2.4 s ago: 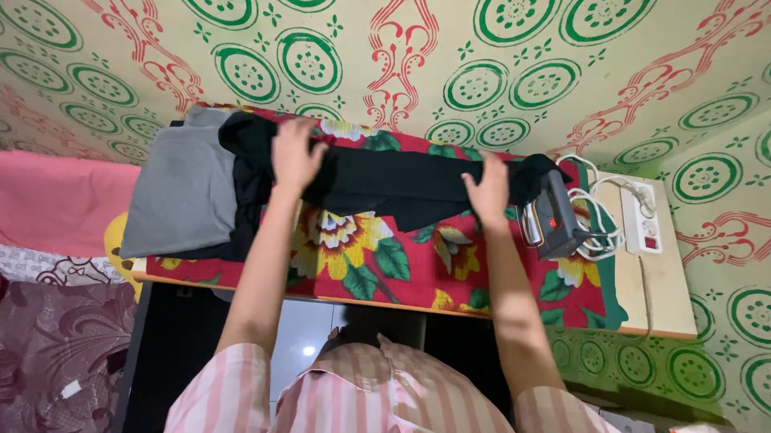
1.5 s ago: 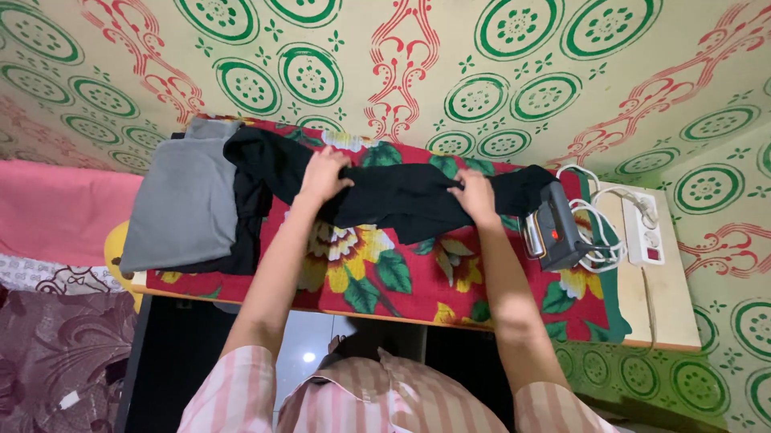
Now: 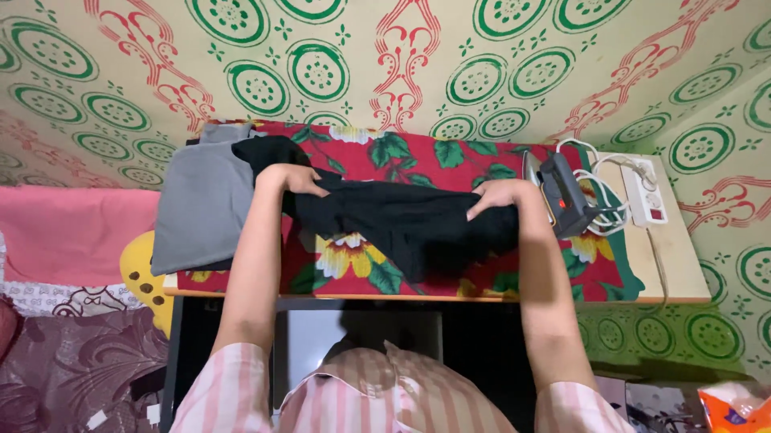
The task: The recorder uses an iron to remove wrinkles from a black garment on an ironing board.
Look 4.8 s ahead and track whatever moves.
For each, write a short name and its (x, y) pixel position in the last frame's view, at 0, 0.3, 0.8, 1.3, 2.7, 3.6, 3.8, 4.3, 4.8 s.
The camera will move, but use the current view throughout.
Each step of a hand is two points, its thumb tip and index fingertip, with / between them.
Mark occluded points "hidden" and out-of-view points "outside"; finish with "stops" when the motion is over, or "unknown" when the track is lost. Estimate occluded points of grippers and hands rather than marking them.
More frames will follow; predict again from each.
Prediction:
black garment: (398, 223) (395, 213) (403, 232) (414, 261) (400, 262) (389, 228) (389, 222) (399, 219) (408, 225)
left hand: (329, 196)/(323, 190) (348, 168)/(339, 164) (350, 226)/(358, 198) (357, 250)/(350, 229) (339, 225)/(329, 220) (280, 142)/(281, 133) (270, 133)/(277, 124) (317, 167)/(292, 132) (299, 192)/(290, 179)
right hand: (468, 217)/(472, 212) (453, 196)/(462, 177) (458, 236)/(461, 218) (482, 257)/(489, 232) (467, 255)/(459, 250) (495, 205)/(495, 189) (518, 179)/(526, 163) (488, 197)/(513, 168) (520, 209)/(527, 207)

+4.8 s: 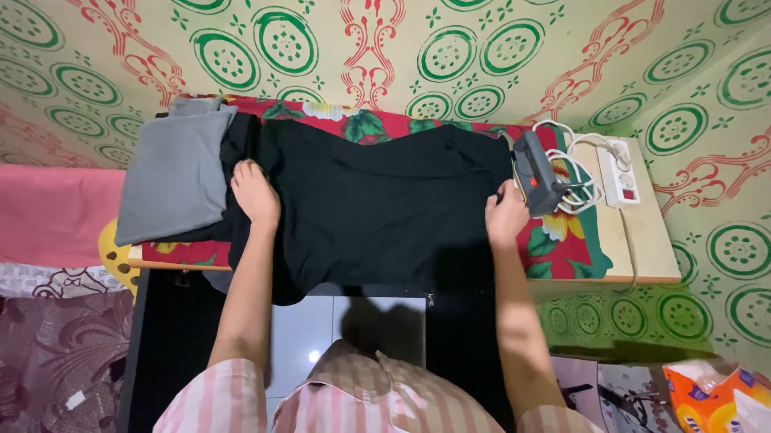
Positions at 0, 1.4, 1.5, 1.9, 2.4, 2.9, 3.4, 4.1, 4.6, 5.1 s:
black garment: (379, 210) (365, 213) (365, 213) (365, 213) (351, 234) (346, 222) (344, 223) (352, 220) (360, 226) (358, 203)
gray electric iron: (535, 176) (547, 153) (543, 151) (554, 163) (535, 174) stops
left hand: (270, 178)/(261, 164) (412, 171)/(407, 145) (406, 171)/(399, 145) (411, 179)/(397, 146) (387, 206)/(385, 200) (284, 150)/(277, 141) (349, 164)/(345, 156) (347, 152)/(338, 117) (382, 199)/(384, 193) (392, 237)/(383, 235)
right hand: (494, 194)/(500, 191) (535, 164)/(538, 142) (536, 158)/(537, 141) (510, 166)/(515, 151) (464, 188)/(473, 173) (465, 174)/(482, 166) (471, 166)/(482, 160) (480, 179)/(505, 154) (486, 196)/(499, 195) (496, 185)/(508, 176)

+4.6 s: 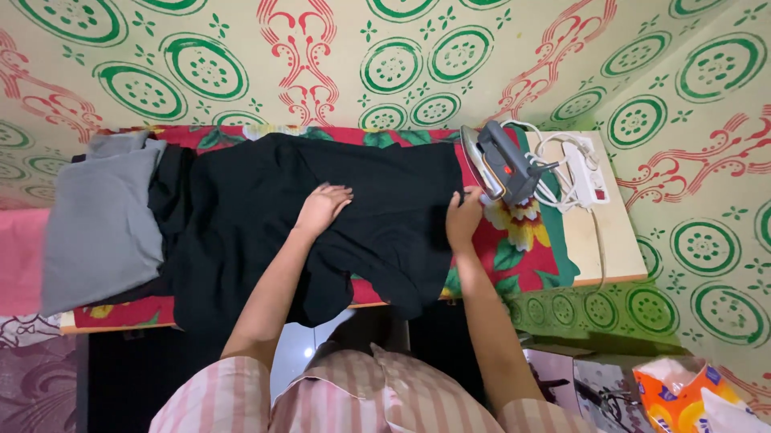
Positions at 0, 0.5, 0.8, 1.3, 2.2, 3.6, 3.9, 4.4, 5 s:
black garment: (325, 235) (318, 212) (318, 230) stops
gray electric iron: (501, 165) (501, 165) (501, 165) (501, 165) (511, 166) (397, 193) (386, 165) (364, 202) (399, 197)
left hand: (349, 204)/(350, 197) (361, 241)/(352, 241) (342, 172)/(343, 157) (335, 176)/(326, 161) (382, 189)/(378, 161) (315, 178)/(298, 154) (300, 186)/(286, 163) (293, 187)/(286, 164) (320, 177)/(307, 151)
right hand: (455, 190)/(468, 188) (461, 178)/(472, 168) (430, 161)/(427, 141) (427, 160)/(431, 142) (497, 141)/(527, 142) (383, 193)/(399, 175) (364, 159)/(385, 141) (346, 203)/(362, 184) (383, 191)/(404, 178)

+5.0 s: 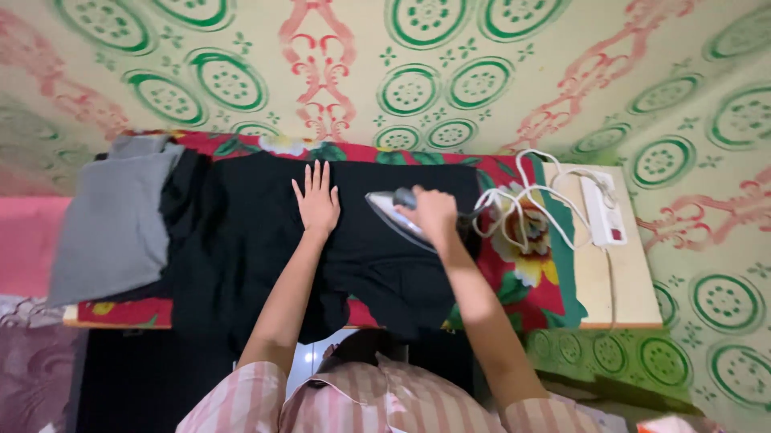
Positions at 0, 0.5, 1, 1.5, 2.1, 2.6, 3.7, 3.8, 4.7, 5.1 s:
black garment: (331, 247) (331, 247) (331, 247) (331, 247) (332, 240) (337, 237) (325, 229) (328, 229) (292, 228) (297, 228)
gray electric iron: (412, 216) (485, 202) (442, 218) (517, 195) (513, 198) (520, 202) stops
left hand: (335, 187)/(325, 161) (387, 193)/(385, 168) (379, 195)/(375, 169) (384, 185)/(384, 175) (358, 178)/(348, 151) (342, 173)/(344, 159) (319, 198)/(307, 177) (320, 197)/(307, 177) (380, 175)/(384, 175) (378, 175)/(373, 181)
right hand: (396, 208)/(419, 197) (471, 185)/(497, 183) (428, 205)/(451, 199) (503, 175)/(532, 176) (498, 176)/(528, 177) (451, 194)/(461, 168) (452, 202)/(476, 194) (456, 204)/(461, 200) (411, 179)/(410, 178) (376, 186)/(379, 184)

